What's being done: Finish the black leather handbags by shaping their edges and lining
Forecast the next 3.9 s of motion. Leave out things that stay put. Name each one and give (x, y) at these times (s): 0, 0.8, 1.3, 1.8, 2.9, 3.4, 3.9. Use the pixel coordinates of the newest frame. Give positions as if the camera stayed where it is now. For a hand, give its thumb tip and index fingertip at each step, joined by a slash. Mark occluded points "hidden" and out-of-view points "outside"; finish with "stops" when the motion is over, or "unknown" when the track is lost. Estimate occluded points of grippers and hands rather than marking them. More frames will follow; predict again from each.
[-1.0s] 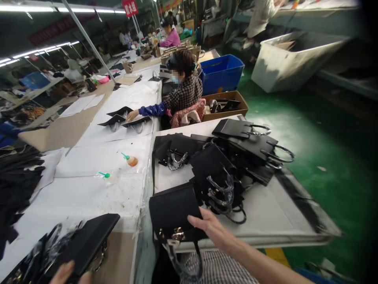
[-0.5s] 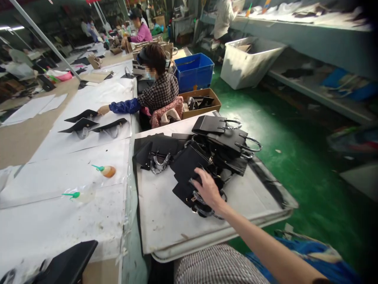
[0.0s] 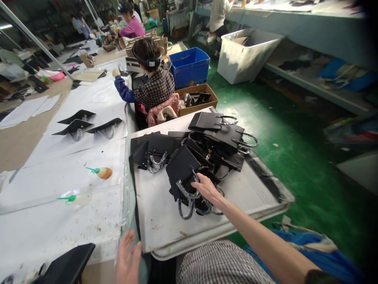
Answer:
black handbag with gold clasp: (184, 195) (149, 213) (142, 209) (140, 208) hidden hidden hidden
black handbag with wrapped handles: (182, 168) (178, 231) (173, 226) (178, 230) (74, 263) outside outside
right hand: (195, 183)/(196, 182) (164, 260)/(160, 256) (190, 232)/(183, 219) (197, 256)/(188, 226) (142, 239)/(130, 222) outside (73, 278)/outside

